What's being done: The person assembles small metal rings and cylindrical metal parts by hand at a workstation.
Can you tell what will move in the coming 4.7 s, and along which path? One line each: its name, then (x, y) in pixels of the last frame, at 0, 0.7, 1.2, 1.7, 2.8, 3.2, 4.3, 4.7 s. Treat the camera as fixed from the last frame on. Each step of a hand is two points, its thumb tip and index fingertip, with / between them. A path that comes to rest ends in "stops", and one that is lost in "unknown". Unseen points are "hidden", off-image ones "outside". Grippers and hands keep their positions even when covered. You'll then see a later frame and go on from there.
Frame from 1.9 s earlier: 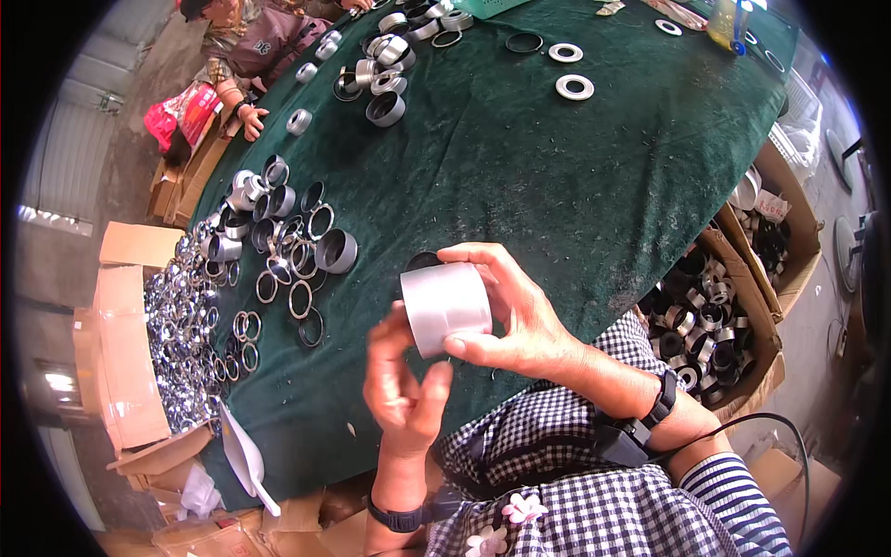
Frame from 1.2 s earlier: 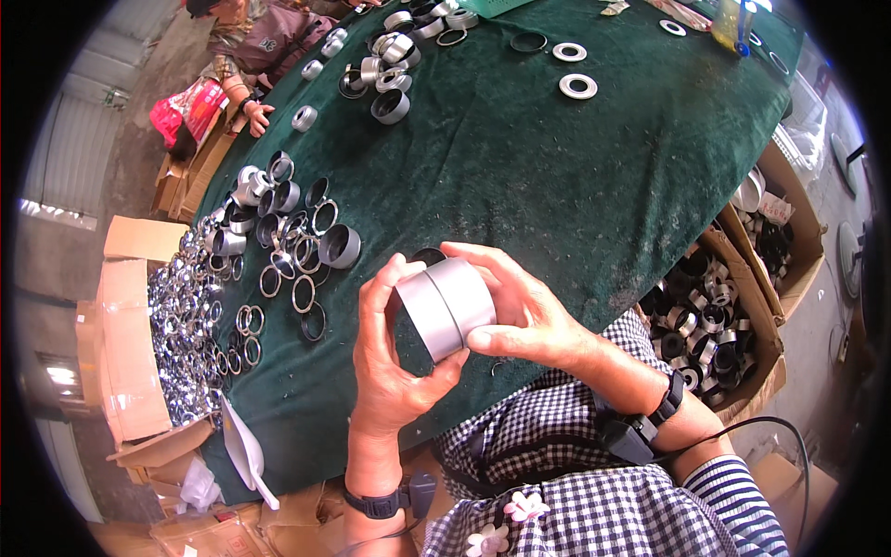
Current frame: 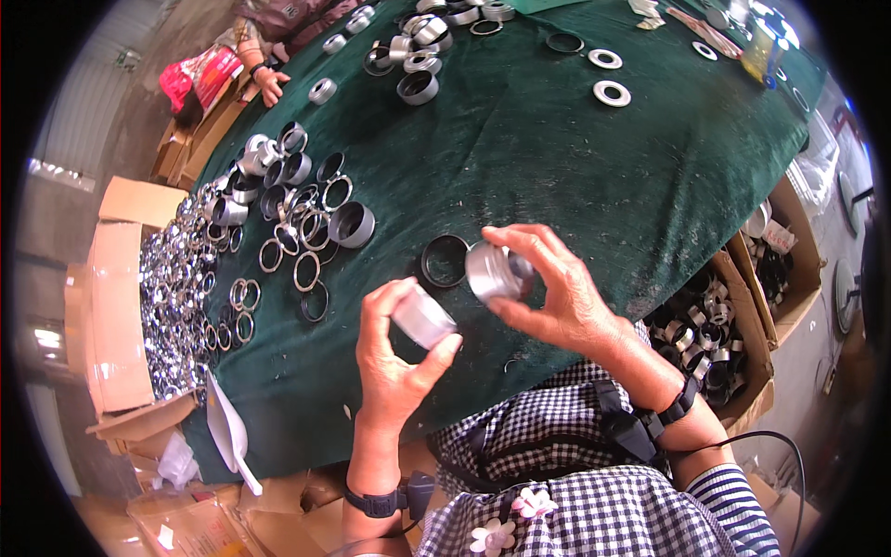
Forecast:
silver cylindrical metal cup: (422, 316) (403, 345) (403, 345) (403, 345) (403, 345) (403, 345) (403, 345) (407, 335)
silver cylindrical metal cup: (497, 272) (509, 233) stops
shiny thin metal ring: (445, 260) (434, 277) (395, 271) (438, 290) (455, 278) (483, 297) (499, 238) (498, 238)
shiny thin metal ring: (315, 302) hidden hidden (422, 293) (441, 279) (467, 296) (355, 345) (395, 339)
left hand: (452, 337)/(401, 281) (328, 322)/(318, 307) (370, 308)/(376, 295) (446, 340)/(439, 325) (457, 329)/(449, 313) (453, 348)/(446, 334) (386, 356)/(346, 321) (419, 348)/(384, 308)
right hand: (504, 304)/(492, 232) (468, 296)/(465, 296) (398, 333)/(409, 321) (464, 338)/(463, 323) (485, 312)/(480, 262) (465, 344)/(465, 254) (514, 256)/(501, 207) (512, 255)/(499, 206)

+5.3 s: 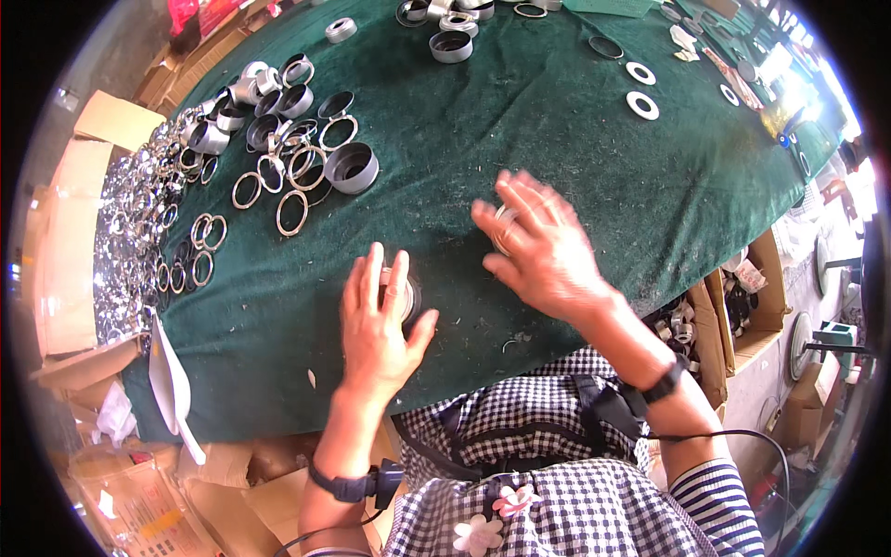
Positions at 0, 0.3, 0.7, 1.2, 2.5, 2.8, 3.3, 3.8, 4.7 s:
silver cylindrical metal cup: (398, 297) (402, 300) (597, 279) hidden hidden hidden hidden hidden hidden
silver cylindrical metal cup: (510, 230) (510, 244) (621, 302) hidden hidden hidden hidden hidden hidden
shiny thin metal ring: (397, 295) (401, 301) (598, 281) hidden hidden hidden hidden hidden hidden
silver cylindrical metal cup: (351, 168) (351, 168) (351, 168) (347, 169) (476, 102) (460, 161) (432, 209) (452, 237) (526, 256)
silver cylindrical metal cup: (451, 46) (451, 46) (451, 46) (451, 46) (488, 151) (455, 183) (448, 218) (467, 251) (512, 260)
shiny thin metal ring: hidden hidden hidden hidden (510, 155) (481, 187) (479, 213) (511, 177) (511, 177)
left hand: (413, 312)/(382, 252) (407, 313)/(392, 255) (514, 302)/(482, 222) (354, 193)/(346, 177) (447, 115)/(445, 123) (443, 199)/(447, 189) (428, 247)/(424, 232) (445, 291)/(430, 282) (497, 286)/(457, 224)
right hand: (496, 254)/(485, 200) (490, 269)/(477, 221) (603, 321)/(624, 254) (725, 324)/(741, 304) (504, 152)/(529, 119) (476, 196)/(493, 140) (478, 234)/(496, 180) (477, 277)/(470, 198) (507, 314)/(498, 210)

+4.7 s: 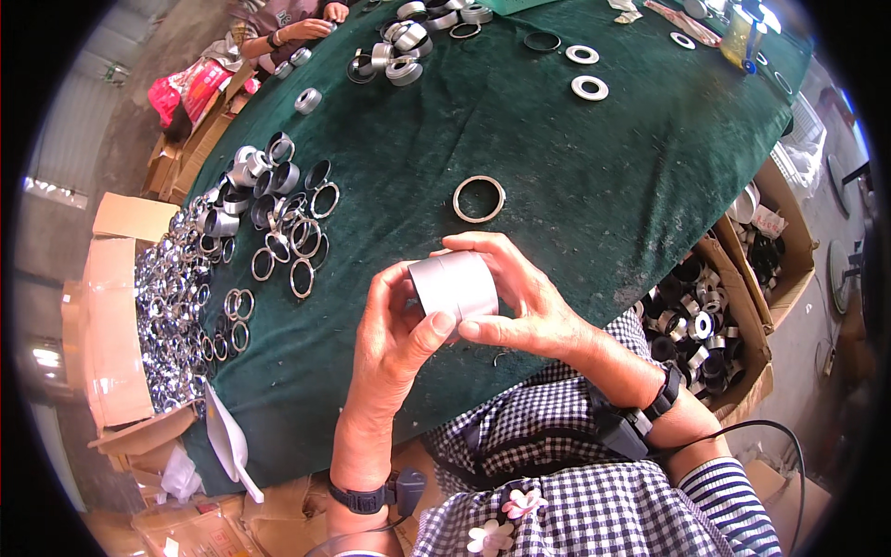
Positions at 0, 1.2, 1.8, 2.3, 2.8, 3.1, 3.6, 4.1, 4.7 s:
silver cylindrical metal cup: (434, 290) (434, 301) (392, 310) (366, 331) (373, 324) stops
silver cylindrical metal cup: (475, 283) (471, 284) (435, 286) (443, 283) stops
shiny thin metal ring: (477, 199) (477, 199) (477, 199) (477, 199) (449, 209) (414, 262) (479, 282) (466, 289) (449, 278)
shiny thin metal ring: (301, 277) (301, 277) (301, 277) (301, 277) (337, 270) (371, 264) (459, 291) (452, 292) (436, 282)
left hand: (446, 313)/(420, 262) (445, 336)/(382, 250) (447, 329)/(370, 255) (417, 341)/(358, 314) (300, 306)/(291, 292) (377, 305)/(376, 294) (427, 301)/(439, 284) (466, 336)/(466, 323) (451, 315)/(446, 295)
right hand: (462, 336)/(448, 242) (462, 335)/(448, 236) (449, 308)/(420, 236) (480, 276)/(459, 230) (457, 237)/(453, 226) (423, 239)/(418, 234) (491, 254)/(467, 244) (490, 260)/(477, 244) (461, 326)/(458, 308)

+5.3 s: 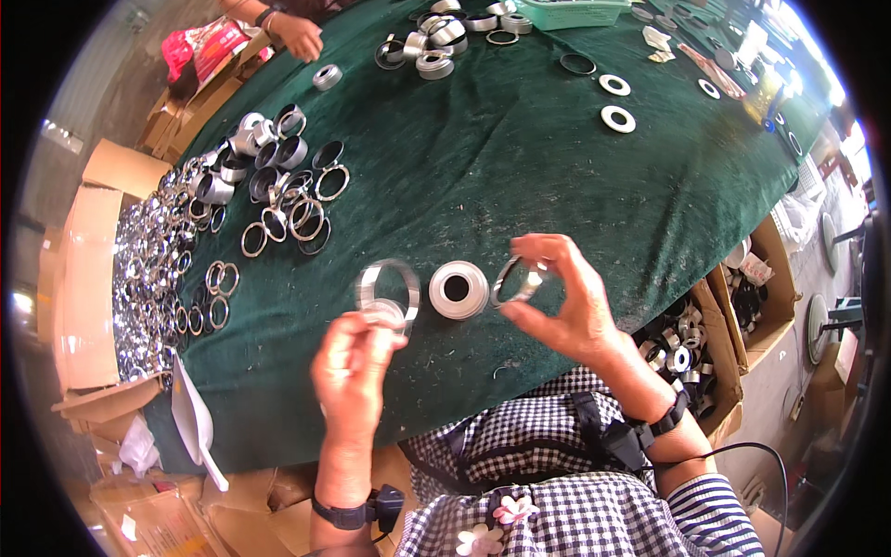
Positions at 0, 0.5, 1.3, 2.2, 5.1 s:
silver cylindrical metal cup: (458, 288) (458, 288) (453, 295) (452, 305) hidden
shiny thin metal ring: (519, 280) (466, 289) (458, 296) (460, 300) hidden
shiny thin metal ring: (388, 294) (324, 350) (386, 330) (373, 325) hidden
left hand: (379, 335)/(376, 317) (334, 365)/(308, 340) (406, 344)/(372, 297) (397, 341)/(371, 292) (323, 393)/(303, 387)
right hand: (507, 311)/(520, 255) (471, 321)/(447, 281) (457, 320)/(435, 272) (449, 337)/(425, 273) unknown

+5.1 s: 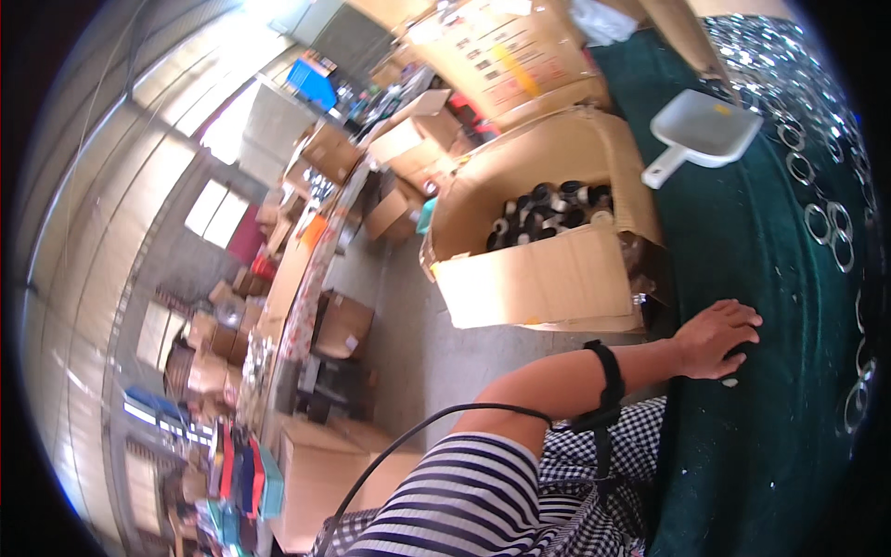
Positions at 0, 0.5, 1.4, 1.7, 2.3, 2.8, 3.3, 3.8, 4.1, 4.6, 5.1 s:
left hand: (738, 357)/(751, 339) (742, 365)/(754, 347) (755, 363)/(761, 342) (756, 359)/(762, 340) (756, 361)/(761, 344) (724, 380)/(746, 346) (729, 354)/(747, 338) unknown

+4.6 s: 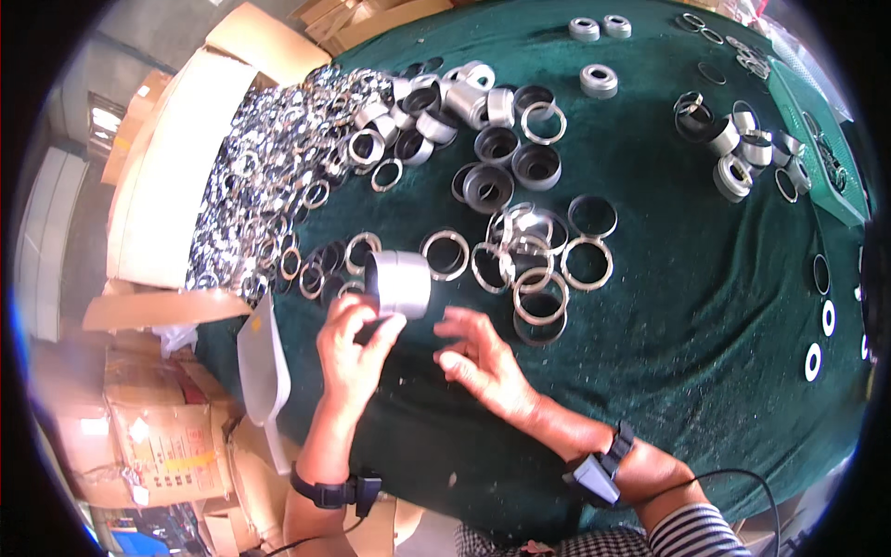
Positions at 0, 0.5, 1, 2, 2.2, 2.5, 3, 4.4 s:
silver cylindrical metal cup: (383, 281) (369, 445) outside outside outside (384, 535) (366, 544) (413, 483)
silver cylindrical metal cup: (412, 283) (403, 447) (396, 547) outside (417, 540) (429, 521) (415, 510) (491, 454)
left hand: (396, 321)/(375, 319) (388, 462)/(380, 461) (390, 549)/(360, 533) outside/(297, 549) outside/(318, 465) (376, 537)/(376, 464) (426, 552)/(328, 482) (459, 481)/(397, 436)
right hand: (440, 367)/(446, 319) (413, 473)/(391, 382) outside/(360, 479) outside/(366, 490) outside/(387, 484) outside/(400, 466) outside/(402, 448) (503, 489)/(487, 395)

